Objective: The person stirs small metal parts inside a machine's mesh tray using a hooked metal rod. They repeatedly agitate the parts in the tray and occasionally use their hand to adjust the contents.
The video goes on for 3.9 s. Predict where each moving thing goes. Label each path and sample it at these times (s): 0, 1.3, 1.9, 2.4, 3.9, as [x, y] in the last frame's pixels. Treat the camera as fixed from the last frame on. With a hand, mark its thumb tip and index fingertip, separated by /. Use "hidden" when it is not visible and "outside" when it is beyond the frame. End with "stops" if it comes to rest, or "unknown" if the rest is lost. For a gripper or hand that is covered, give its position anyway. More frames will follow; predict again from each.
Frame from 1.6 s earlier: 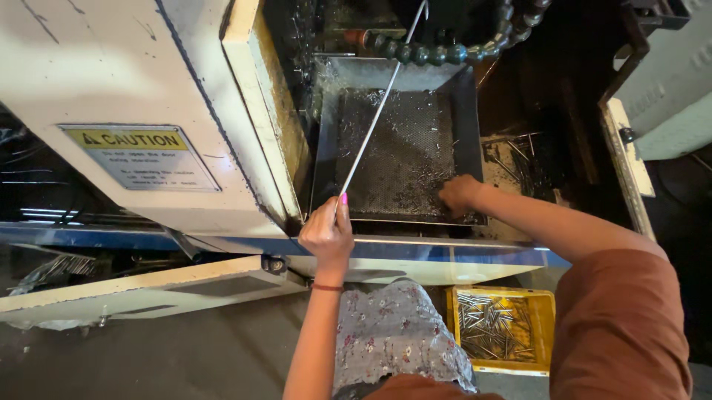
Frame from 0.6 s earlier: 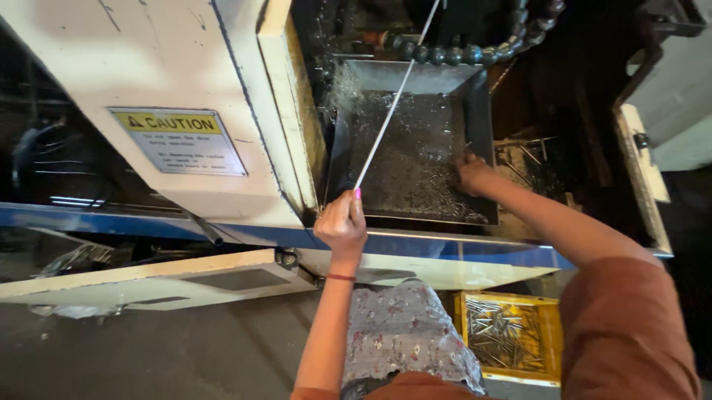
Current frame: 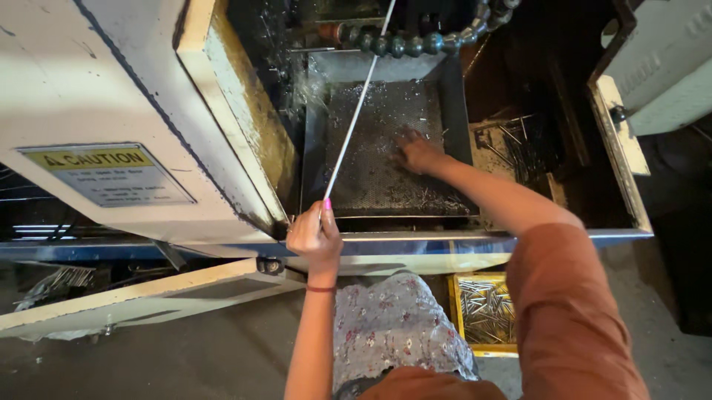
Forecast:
hooked metal rod: [362, 100] [379, 132] [378, 127] [371, 132] [463, 156]
left hand: [325, 201]/[322, 201] [333, 195]/[330, 212] [332, 196]/[330, 203] [329, 194]/[328, 200] [371, 186]/[362, 190]
right hand: [394, 160]/[400, 141] [448, 200]/[449, 194] [480, 186]/[473, 180] [473, 207]/[473, 197] [443, 172]/[436, 170]

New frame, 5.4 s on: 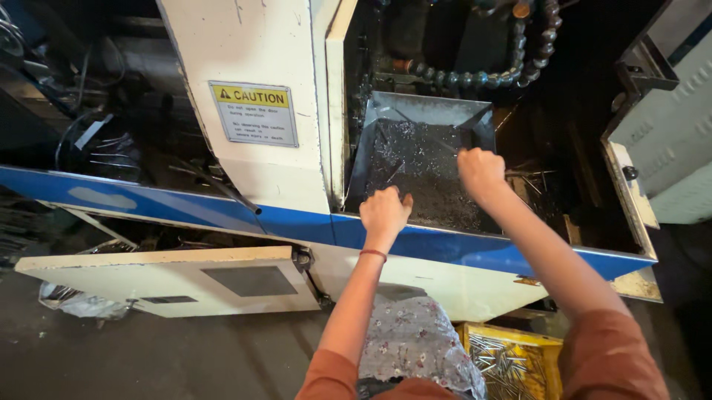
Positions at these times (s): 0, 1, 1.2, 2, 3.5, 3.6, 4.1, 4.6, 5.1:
hooked metal rod: [445, 144] [429, 141] [403, 155] [421, 171] [442, 194] [442, 176] [438, 187] [429, 181] [457, 138]
left hand: [409, 196]/[396, 202] [406, 197]/[393, 201] [407, 196]/[394, 200] [406, 194]/[394, 200] [393, 182]/[387, 195] [398, 184]/[389, 197] [408, 178]/[404, 168] [411, 183]/[403, 175] [413, 202]/[404, 195]
right hand: [470, 164]/[468, 162] [454, 158]/[456, 157] [437, 169]/[440, 168] [459, 192]/[462, 197] [493, 205]/[495, 195] [485, 200]/[490, 193] [465, 221]/[470, 215] [460, 208]/[463, 203] [481, 189]/[487, 185]

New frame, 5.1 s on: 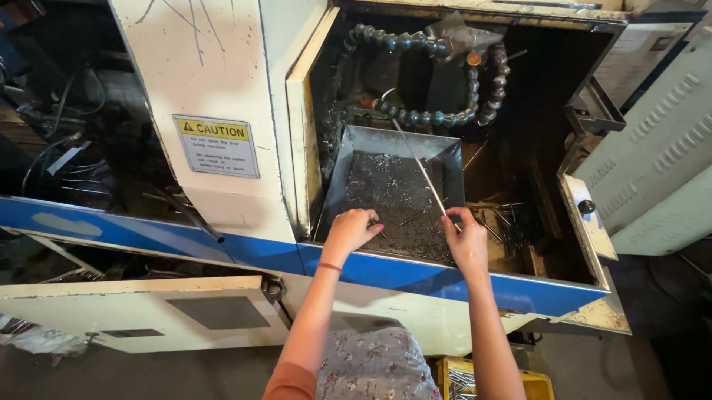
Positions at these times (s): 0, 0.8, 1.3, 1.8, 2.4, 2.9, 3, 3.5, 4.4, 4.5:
hooked metal rod: [422, 169] [417, 195] [409, 187] [409, 203] [407, 202] [408, 201] [401, 198] [393, 176] [430, 181] [432, 185]
left hand: [382, 229]/[374, 222] [383, 230]/[376, 223] [364, 206]/[356, 192] [372, 212]/[361, 189] [372, 211]/[363, 193] [381, 203]/[381, 196] [379, 205]/[379, 198] [370, 205]/[369, 196] [360, 192]/[360, 186] [354, 194]/[353, 188]
right hand: [444, 217]/[450, 213] [439, 226]/[443, 221] [441, 225]/[442, 219] [443, 226]/[440, 224] [437, 232]/[436, 226] [429, 220]/[434, 217] [424, 220]/[429, 218] [429, 207]/[432, 205] [453, 218]/[450, 215] [453, 218]/[451, 215]

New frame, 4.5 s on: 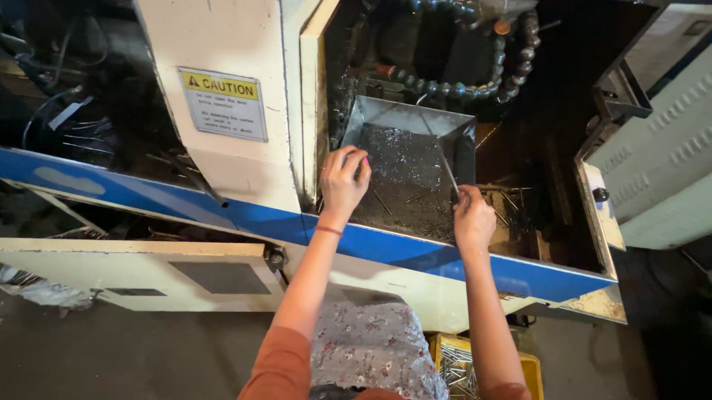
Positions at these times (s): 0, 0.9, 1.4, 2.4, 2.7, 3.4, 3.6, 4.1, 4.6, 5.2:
hooked metal rod: [443, 158] [404, 184] stops
left hand: [363, 161]/[363, 155] [380, 191]/[367, 196] [376, 192]/[369, 196] [374, 194]/[368, 197] [370, 200]/[362, 203] [364, 201]/[357, 204] [364, 201]/[357, 204] [364, 201]/[357, 204] [370, 204]/[359, 205] [370, 193]/[356, 210]
right hand: [462, 193]/[460, 189] [429, 214]/[442, 211] [427, 212]/[440, 209] [426, 212]/[439, 208] [427, 215]/[439, 209] [436, 215]/[440, 214] [436, 213]/[441, 211] [436, 215]/[442, 213] [433, 216]/[441, 213] [436, 208]/[447, 212]

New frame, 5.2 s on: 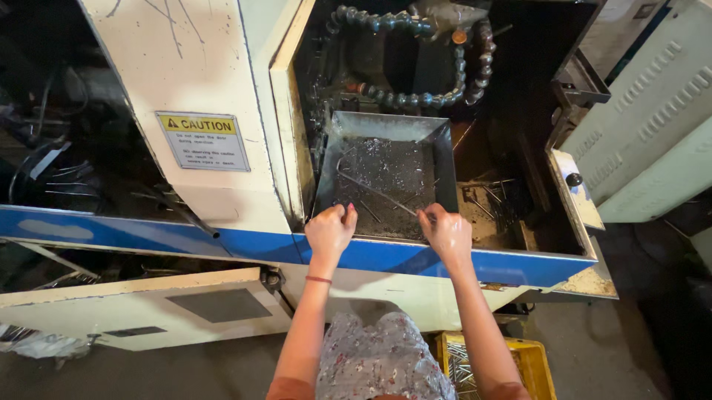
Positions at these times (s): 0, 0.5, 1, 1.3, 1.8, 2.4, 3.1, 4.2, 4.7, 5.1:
hooked metal rod: [382, 196] [381, 190] [413, 202] [396, 193] [402, 197] [391, 206] [374, 209] [373, 198] [358, 201] [372, 208]
left hand: [352, 205]/[341, 223] [362, 217]/[348, 230] [355, 218]/[346, 231] [352, 218]/[342, 232] [353, 215]/[343, 229] [369, 220]/[359, 209] [411, 230]/[395, 236] [406, 214]/[394, 223] [399, 207]/[384, 216] [403, 218]/[394, 213]
right hand: [418, 211]/[429, 214] [405, 209]/[415, 213] [460, 217]/[467, 219] [457, 213]/[462, 219] [457, 213]/[464, 218] [430, 223]/[434, 228] [468, 381]/[473, 396] [452, 369]/[455, 372] [451, 268]/[448, 259] [409, 214]/[410, 209]

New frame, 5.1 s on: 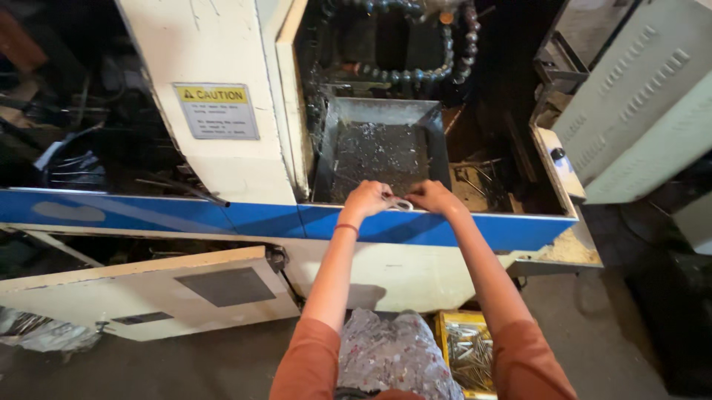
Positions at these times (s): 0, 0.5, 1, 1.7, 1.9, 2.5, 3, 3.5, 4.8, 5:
hooked metal rod: [369, 192] [372, 192] [387, 194] [380, 184] [386, 179] [432, 161] [418, 176] [419, 164] [406, 156] [403, 156]
left hand: [399, 201]/[391, 197] [388, 194]/[378, 192] [388, 201]/[380, 185] [391, 198]/[380, 163] [396, 197]/[371, 161] [351, 176]/[344, 173] [357, 194]/[346, 190] stops
right hand: [406, 198]/[407, 194] [407, 207]/[408, 194] [410, 200]/[402, 180] [409, 219]/[396, 195] [417, 202]/[406, 186] [432, 184]/[442, 171] [416, 201]/[424, 185] [432, 185]/[433, 182] [429, 183]/[429, 177] [428, 182]/[428, 176]

